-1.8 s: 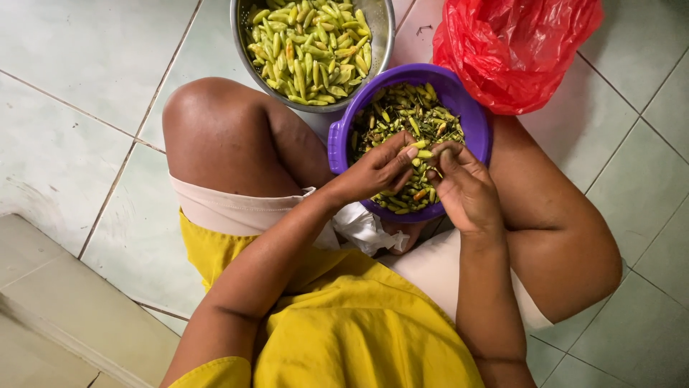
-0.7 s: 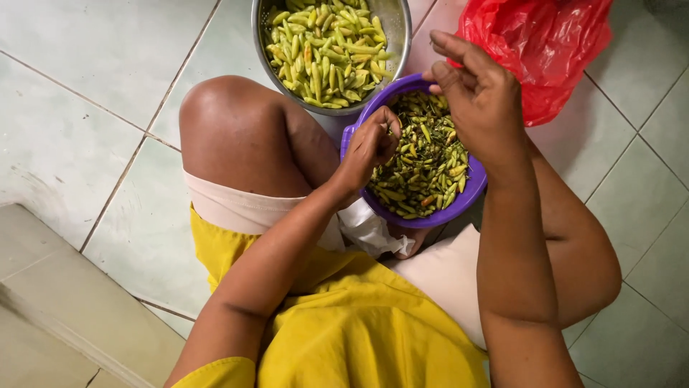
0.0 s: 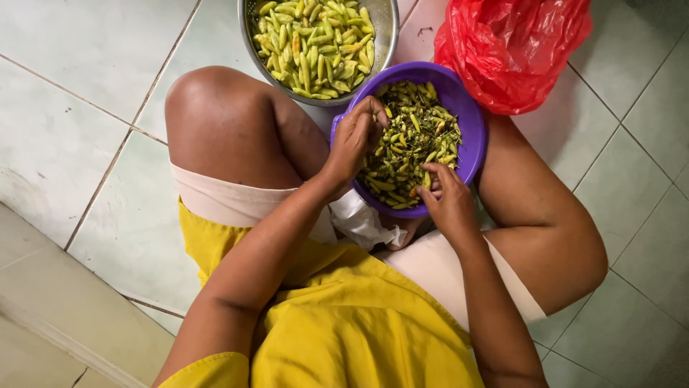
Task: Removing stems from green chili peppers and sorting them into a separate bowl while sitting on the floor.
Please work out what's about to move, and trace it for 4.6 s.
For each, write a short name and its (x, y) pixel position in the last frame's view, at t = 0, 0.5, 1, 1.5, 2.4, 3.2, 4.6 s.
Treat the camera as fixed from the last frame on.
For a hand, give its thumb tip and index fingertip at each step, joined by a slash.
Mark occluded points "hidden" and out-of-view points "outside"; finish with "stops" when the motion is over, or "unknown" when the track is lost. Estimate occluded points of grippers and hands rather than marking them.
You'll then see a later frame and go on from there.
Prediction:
slender green chili pepper: (426, 179) (434, 167) (426, 156) (413, 161) hidden hidden hidden
green chili pepper: hidden hidden hidden hidden (412, 160) (399, 162) (359, 87)
left hand: (369, 117)/(388, 123) (393, 137)/(407, 142) (410, 163)/(422, 162) (404, 158)/(420, 155) (398, 156)/(410, 151) (389, 163)/(400, 148) (355, 102)/(369, 82)
right hand: (420, 192)/(424, 168) (424, 176)/(432, 156) (439, 149)/(447, 143) (442, 161)/(436, 167) (425, 170)/(422, 154) (406, 173)/(403, 163) (433, 172)/(440, 162)

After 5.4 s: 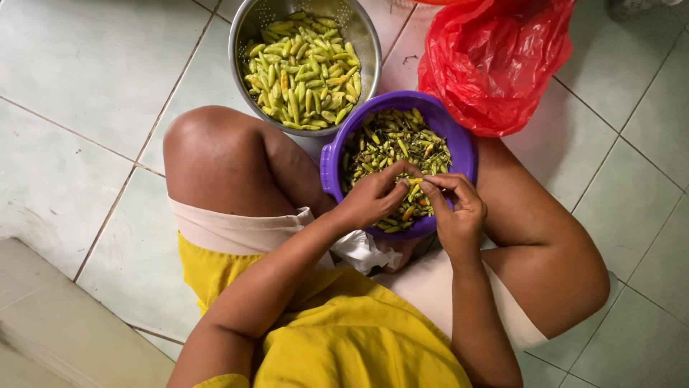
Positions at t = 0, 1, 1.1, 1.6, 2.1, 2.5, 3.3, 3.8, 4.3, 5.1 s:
yellowish chili pepper: (415, 181) (337, 123) (334, 122) hidden hidden hidden hidden hidden hidden hidden
pale green chili pepper: hidden hidden (440, 182) (432, 185) (421, 186) (404, 182) (409, 185) (353, 126) hidden hidden
green chili pepper: hidden hidden hidden hidden hidden hidden hidden hidden (424, 188) (410, 188)
left hand: (404, 181)/(420, 173) (333, 123)/(347, 118) (330, 123)/(344, 117) (339, 130)/(348, 93) (399, 185)/(415, 163) (401, 186)/(414, 178) (395, 184)/(411, 173) (354, 136)/(365, 135) (343, 125)/(340, 92) (403, 185)/(415, 167)
right hand: (420, 183)/(426, 178) (428, 191)/(436, 170) (433, 188)/(438, 173) (438, 191)/(441, 170) (424, 191)/(431, 173) (409, 190)/(411, 173) (429, 176)/(423, 179) (417, 202)/(418, 189) (430, 185)/(434, 175) (428, 187)/(424, 186)

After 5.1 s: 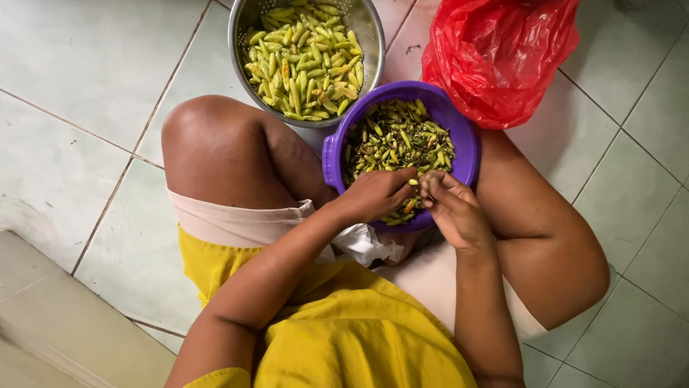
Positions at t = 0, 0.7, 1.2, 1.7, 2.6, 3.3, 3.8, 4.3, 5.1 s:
green chili pepper: (413, 182) (370, 136) hidden hidden hidden hidden hidden hidden hidden
yellow-green chili pepper: hidden (443, 180) (424, 177) (422, 174) (377, 139) hidden hidden hidden hidden
orange chili pepper: (409, 205) (409, 205) (409, 205) (409, 205) (413, 205) (431, 182) (417, 183) (409, 186) (387, 153)
left hand: (406, 179)/(418, 160) (365, 141)/(383, 144) (359, 116)/(307, 70) (405, 180)/(416, 137) (377, 148)/(381, 142) (329, 108)/(307, 60) (405, 183)/(422, 175) (405, 188)/(410, 173) (381, 160)/(390, 155)
right hand: (431, 181)/(428, 180) (439, 187)/(446, 175) (433, 185)/(430, 168) (432, 180)/(438, 170) (416, 209)/(430, 204) (432, 198)/(430, 179) (419, 196)/(423, 187) (414, 193)/(416, 192) (614, 166)/(656, 137)

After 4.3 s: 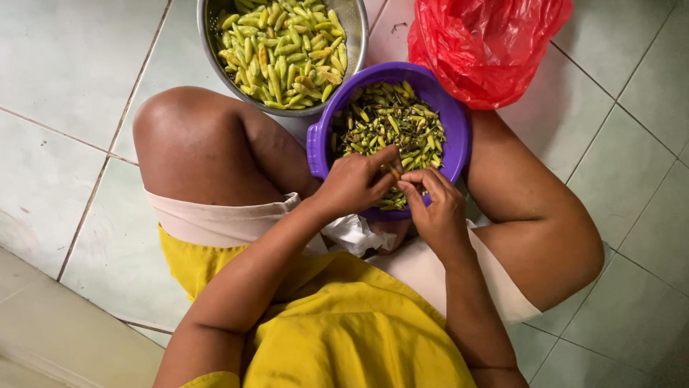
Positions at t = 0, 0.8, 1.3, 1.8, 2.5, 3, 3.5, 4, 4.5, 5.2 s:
orange chili pepper: (395, 174) (371, 141) (358, 135) (375, 148) (328, 65) stops
green chili pepper: hidden hidden hidden hidden (410, 173) (408, 162) (399, 163) (385, 157) (394, 166) hidden
pale green chili pepper: hidden hidden hidden hidden hidden hidden hidden hidden (408, 168) (388, 152)
left hand: (390, 177)/(395, 160) (364, 148)/(373, 143) (350, 143)/(361, 134) (365, 154)/(376, 146) (341, 114)/(343, 80) (394, 168)/(406, 155) (390, 159)/(404, 155) (375, 154)/(393, 154) (384, 166)/(402, 164) (378, 153)/(395, 146)
right hand: (400, 181)/(401, 180) (604, 142)/(648, 109) (630, 214)/(629, 194) (408, 173)/(419, 168) (415, 172)/(424, 148) (415, 161)/(419, 156) (443, 164)/(453, 139) (408, 188)/(411, 169) (416, 171)/(415, 158) (416, 171)/(419, 169)

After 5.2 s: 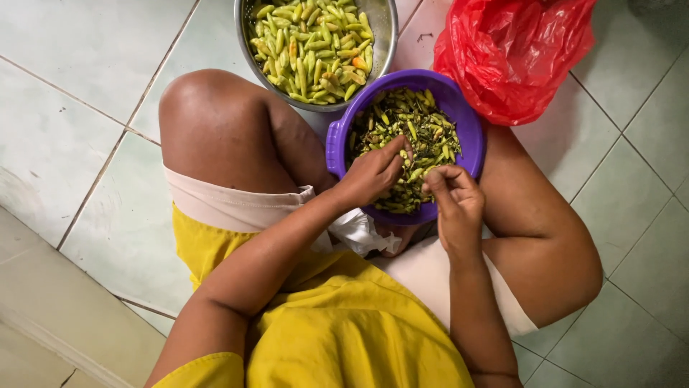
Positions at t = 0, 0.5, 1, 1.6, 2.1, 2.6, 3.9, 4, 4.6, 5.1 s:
slender green chili pepper: hidden hidden (421, 167) (419, 160) (412, 172) (413, 180) hidden hidden hidden hidden
small green chili pepper: hidden hidden hidden hidden hidden hidden (422, 170) (427, 166) (428, 163) (416, 154)
left hand: (394, 154)/(410, 150) (388, 146)/(408, 150) (390, 152)/(410, 158) (394, 158)/(414, 160) (394, 170)/(411, 156) (397, 170)/(413, 167) (301, 70)/(286, 29) (304, 71)/(280, 28) (425, 166)/(432, 156) (414, 154)/(416, 149)
right hand: (430, 175)/(432, 174) (407, 189)/(409, 182) (430, 177)/(435, 166) (433, 163)/(435, 157) (421, 175)/(421, 170) (426, 182)/(426, 182) (423, 179)/(426, 171) (431, 175)/(436, 163) (436, 165)/(438, 161) (446, 166)/(443, 166)

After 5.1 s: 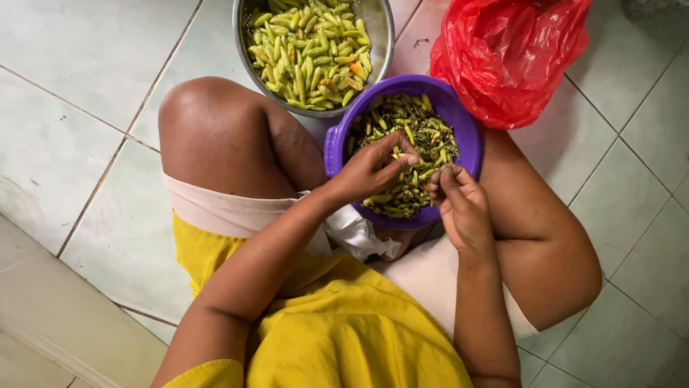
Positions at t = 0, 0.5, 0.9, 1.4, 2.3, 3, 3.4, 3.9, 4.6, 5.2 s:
plump green chili pepper: hidden hidden (419, 170) (421, 160) (376, 113) hidden hidden hidden hidden hidden
green chili pepper: hidden hidden hidden hidden hidden (433, 170) (428, 162) (416, 163) (405, 141) (396, 149)
left hand: (413, 160)/(415, 155) (349, 89)/(347, 85) (375, 106)/(371, 67) (418, 162)/(421, 152) (377, 115)/(385, 108) (328, 69)/(320, 33) (415, 164)/(426, 151) (414, 166)/(419, 160) (401, 142)/(410, 137) (392, 140)/(409, 140)
right hand: (445, 171)/(442, 171) (392, 206)/(393, 197) (428, 185)/(429, 183) (426, 176)/(425, 178) (397, 198)/(396, 192) (430, 182)/(430, 168) (427, 175)/(429, 166) (412, 175)/(410, 169) (446, 167)/(459, 140) (423, 185)/(431, 177)

